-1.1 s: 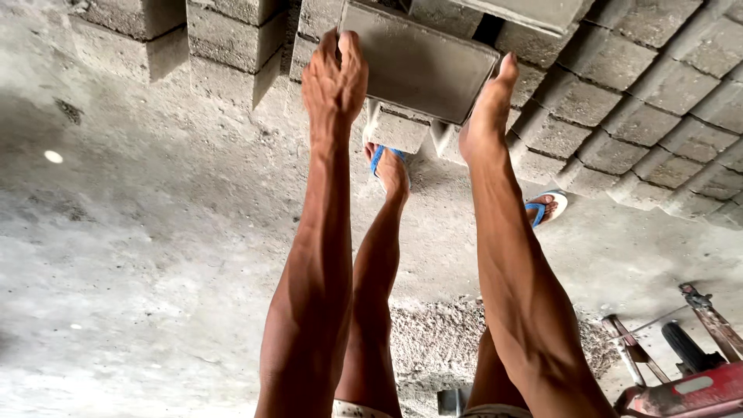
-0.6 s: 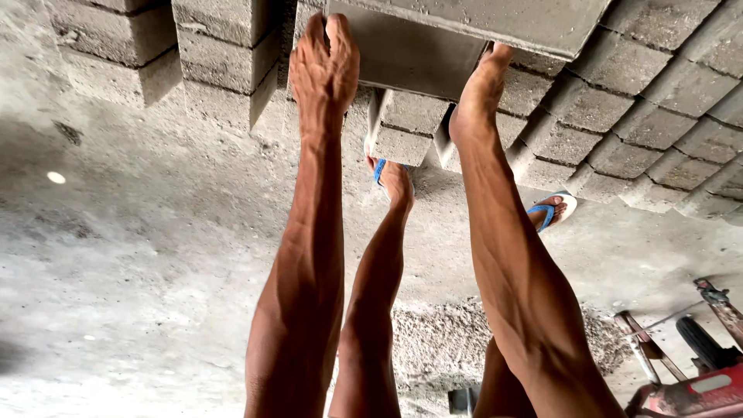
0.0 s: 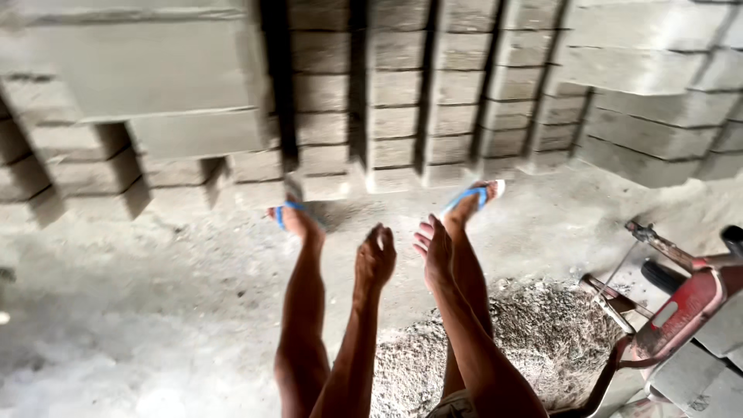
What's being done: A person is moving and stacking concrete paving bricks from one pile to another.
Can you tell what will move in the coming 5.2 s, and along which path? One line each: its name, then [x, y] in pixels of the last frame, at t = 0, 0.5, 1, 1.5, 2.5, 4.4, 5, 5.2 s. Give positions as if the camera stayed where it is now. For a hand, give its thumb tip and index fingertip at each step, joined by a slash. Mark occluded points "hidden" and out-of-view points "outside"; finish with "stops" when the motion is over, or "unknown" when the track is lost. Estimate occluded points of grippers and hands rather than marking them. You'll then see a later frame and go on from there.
gray concrete paving brick: [627, 70] [627, 70] [622, 75] [676, 82] [600, 161] [201, 120] stops
left hand: [382, 226]/[380, 223] [561, 138]/[538, 140] [687, 48]/[621, 54] [627, 64]/[579, 66] [589, 103]/[555, 145] [303, 204]/[302, 195] [587, 78]/[565, 71] [631, 47]/[583, 49]
right hand: [437, 216]/[431, 213] [562, 172]/[543, 167] [632, 103]/[596, 95] [692, 89]/[645, 109] [593, 193]/[595, 175] [442, 171]/[421, 171] [580, 114]/[559, 104] [599, 69]/[577, 60]

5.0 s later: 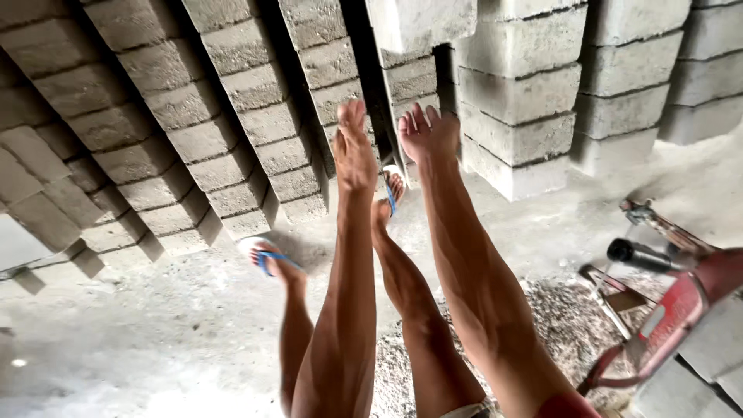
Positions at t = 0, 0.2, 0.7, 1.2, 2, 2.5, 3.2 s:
gray concrete paving brick: [425, 23] [429, 17] outside [444, 60] [229, 242] outside outside
left hand: [337, 115]/[350, 99] [332, 85]/[344, 76] [339, 72]/[347, 72] [349, 54]/[349, 58] [179, 218]/[212, 213] outside outside
right hand: [451, 117]/[431, 108] [438, 68]/[416, 61] [454, 8]/[478, 38] [444, 88]/[453, 109] [270, 228]/[283, 200] outside/[8, 217] [56, 198]/[115, 180]

